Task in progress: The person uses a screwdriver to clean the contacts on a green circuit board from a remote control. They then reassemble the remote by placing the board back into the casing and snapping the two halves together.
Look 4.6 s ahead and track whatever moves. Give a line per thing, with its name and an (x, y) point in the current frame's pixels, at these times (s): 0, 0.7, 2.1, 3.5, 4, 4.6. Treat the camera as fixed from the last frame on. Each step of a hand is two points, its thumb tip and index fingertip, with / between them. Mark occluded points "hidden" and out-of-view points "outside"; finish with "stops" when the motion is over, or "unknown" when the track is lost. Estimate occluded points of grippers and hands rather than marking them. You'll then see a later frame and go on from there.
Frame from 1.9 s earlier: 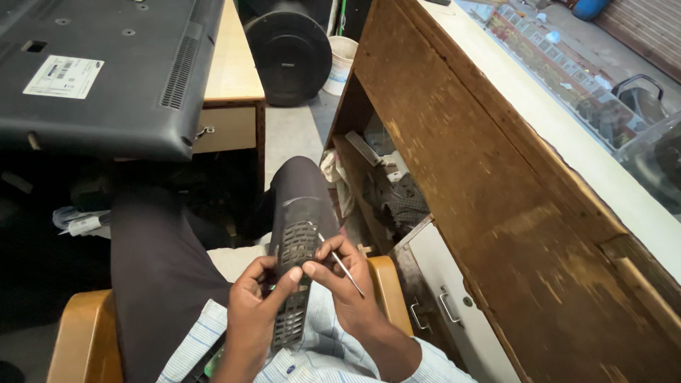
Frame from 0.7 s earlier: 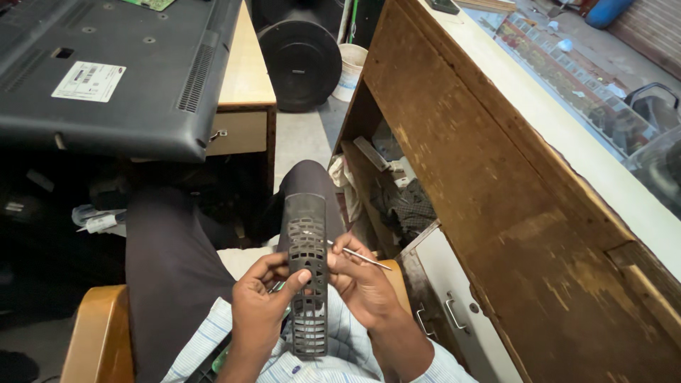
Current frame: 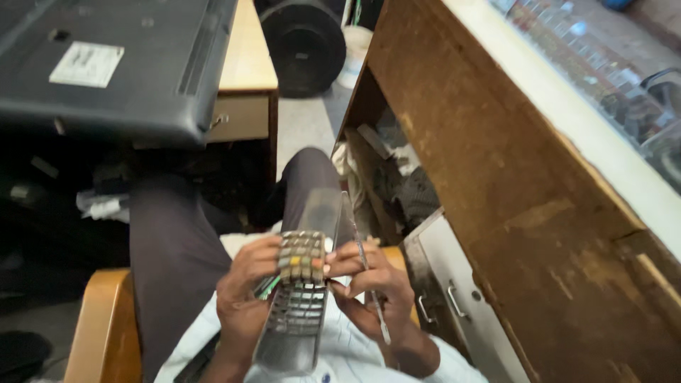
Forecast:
black remote front casing with button holes: (301, 285) (287, 241) (273, 270) (243, 273) (242, 261) (237, 250)
rubber keypad with coloured buttons: (301, 261) (283, 229) (272, 261) (245, 257) (240, 248) (235, 241)
thin metal screwdriver tool: (368, 277) (336, 244) (325, 246) (303, 242) (302, 251) (266, 284)
left hand: (300, 283)/(293, 261) (269, 251)/(259, 249) (239, 240)/(280, 226) (207, 227)/(258, 206) (201, 226)/(254, 207) (196, 225)/(241, 211)
right hand: (330, 281)/(352, 282) (321, 263)/(316, 240) (318, 257)/(318, 249) (306, 286)/(303, 275) (302, 296)/(299, 284) (290, 329)/(289, 310)

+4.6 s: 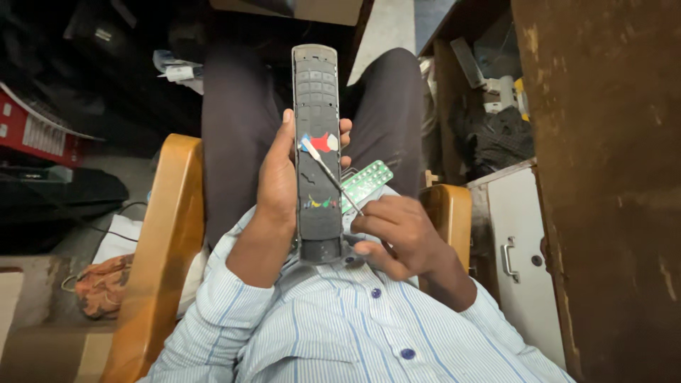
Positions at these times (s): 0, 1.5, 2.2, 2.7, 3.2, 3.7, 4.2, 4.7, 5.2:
black remote front casing with button holes: (318, 155) (271, 142) (361, 194) (383, 202) (381, 206) (383, 201) (389, 203) (404, 209) (390, 207)
rubber keypad with coloured buttons: (318, 145) (266, 126) (364, 187) (388, 195) (388, 197) (389, 192) (398, 190) (407, 205) (391, 203)
thin metal screwdriver tool: (347, 197) hidden (442, 133) (420, 120) (436, 133) (440, 151) (445, 107) (463, 103) (448, 161)
left hand: (284, 116)/(331, 114) (223, 107)/(272, 93) (370, 160)/(384, 151) (398, 200)/(395, 164) (395, 190)/(400, 166) (396, 215)/(392, 157) (406, 212)/(410, 159) (413, 230)/(422, 167) (410, 211)/(408, 203)
right hand: (365, 248)/(364, 230) (376, 279)/(360, 248) (420, 167)/(419, 146) (439, 146)/(420, 140) (448, 142)/(429, 148) (424, 154)/(426, 129) (443, 162)/(433, 124) (463, 186)/(451, 124) (440, 188)/(436, 136)

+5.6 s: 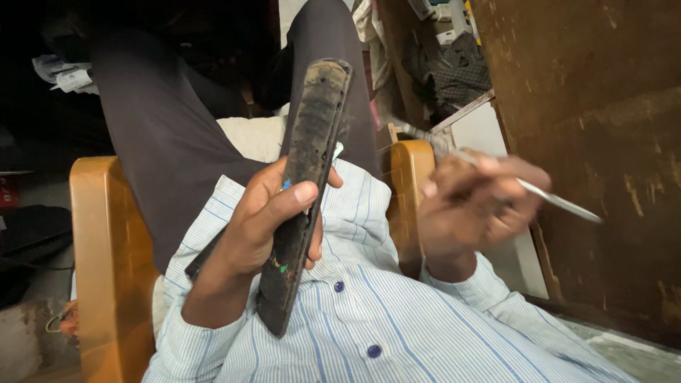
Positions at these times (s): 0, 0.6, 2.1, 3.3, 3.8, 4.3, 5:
black remote front casing with button holes: (303, 191) (301, 185) (265, 178) (273, 180) (262, 180) (229, 171) (234, 168)
rubber keypad with coloured buttons: (303, 186) (302, 182) (263, 170) (272, 172) (261, 170) (225, 160) (229, 158)
thin metal screwdriver tool: (495, 170) (451, 196) (348, 99) (314, 252) stops
green and orange circuit board: (308, 174) (308, 174) (308, 174) (308, 174) (293, 206) (328, 193) (351, 151)
left hand: (306, 186)/(334, 182) (318, 187)/(322, 173) (279, 155)/(271, 143) (244, 141)/(263, 112) (219, 131)/(263, 119) (171, 132)/(244, 136) (223, 132)/(227, 116)
right hand: (514, 199)/(483, 167) (511, 217)/(474, 185) (356, 114)/(356, 99) (319, 207)/(315, 184) (331, 195)/(305, 158) (375, 192)/(358, 145) (391, 135)/(400, 121)

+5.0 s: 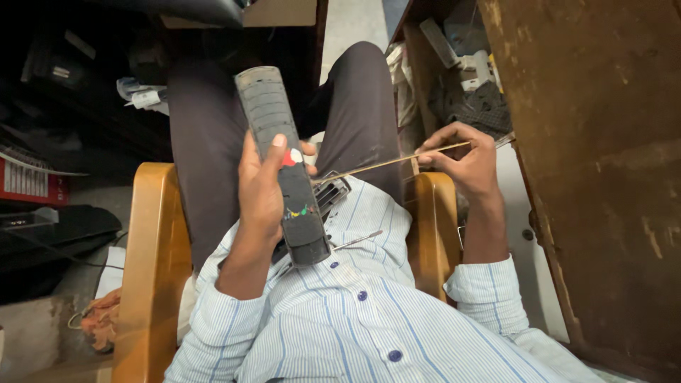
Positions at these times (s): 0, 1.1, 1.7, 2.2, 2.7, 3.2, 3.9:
black remote front casing with button holes: (283, 168) (326, 191) (328, 192) (332, 193) (341, 196) (339, 180) (353, 156)
green and orange circuit board: (388, 163) (328, 192) (328, 188) (333, 195) (348, 193) (341, 179) (359, 156)
left hand: (280, 135)/(283, 123) (318, 154)/(344, 150) (323, 156)/(347, 152) (328, 160)/(349, 156) (342, 165)/(363, 171) (341, 153)/(360, 153) (355, 178)/(356, 152)
right hand: (421, 155)/(431, 143) (332, 108)/(346, 104) (345, 119)/(351, 97) (353, 120)/(356, 96) (378, 128)/(381, 103) (371, 120)/(374, 95) (386, 101)/(388, 82)

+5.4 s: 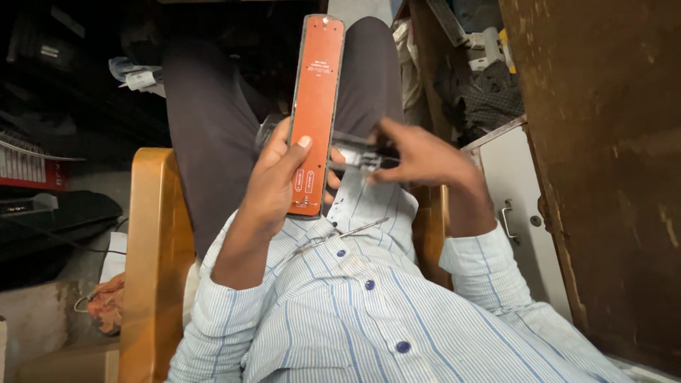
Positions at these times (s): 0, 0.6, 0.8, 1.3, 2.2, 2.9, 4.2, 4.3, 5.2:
black remote front casing with button holes: (314, 119) (313, 117) (309, 118) (301, 112) (300, 112) (296, 114) (271, 121) (271, 119) (271, 115)
green and orange circuit board: (315, 117) (312, 112) (307, 112) (300, 107) (300, 112) (296, 114) hidden hidden hidden
black ribbed remote back casing: (338, 149) (384, 77) (374, 82) (361, 87) (353, 90) (356, 88) (271, 110) stops
left hand: (305, 132)/(321, 121) (300, 122)/(321, 125) (298, 125)/(316, 122) (279, 125)/(311, 113) (312, 139)/(307, 114) (273, 135)/(308, 121) (238, 159)/(283, 112) (242, 160)/(281, 114) (263, 150)/(286, 106)
right hand: (373, 184)/(381, 145) (410, 119)/(397, 109) (423, 108)/(388, 108) (399, 134)/(377, 104) (384, 142)/(373, 110) (407, 127)/(370, 116) (296, 171)/(301, 119) stops

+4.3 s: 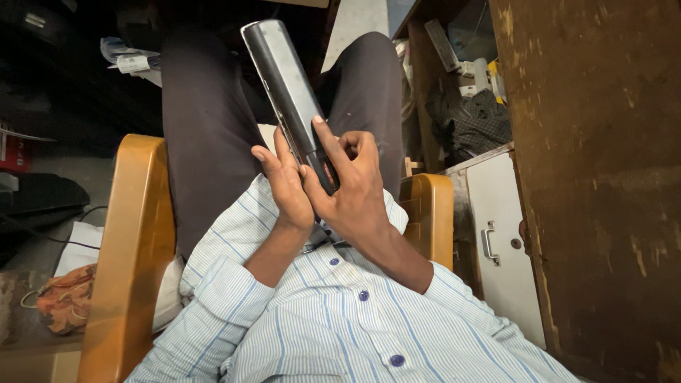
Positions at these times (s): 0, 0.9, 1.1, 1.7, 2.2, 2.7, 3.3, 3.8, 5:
black remote front casing with button holes: (287, 117) (289, 114) (288, 121) (285, 145) (281, 169) (295, 178) (276, 182) (285, 190) (258, 148)
black ribbed remote back casing: (294, 106) (292, 107) (298, 113) (288, 118) (281, 155) (300, 162) (281, 167) (289, 178) (257, 153)
left hand: (253, 155)/(294, 114) (278, 147)/(302, 107) (313, 141)/(310, 116) (316, 139)/(305, 120) (151, 151)/(206, 109) (187, 136)/(237, 126) (190, 143)/(234, 123) (241, 134)/(250, 141) (230, 111)/(256, 115)
right hand: (306, 172)/(320, 121) (309, 172)/(321, 119) (313, 184)/(320, 121) (328, 192)/(329, 124) (369, 215)/(337, 161) (389, 214)/(342, 168) (317, 212)/(320, 165) (310, 206)/(315, 169) (342, 193)/(316, 182)

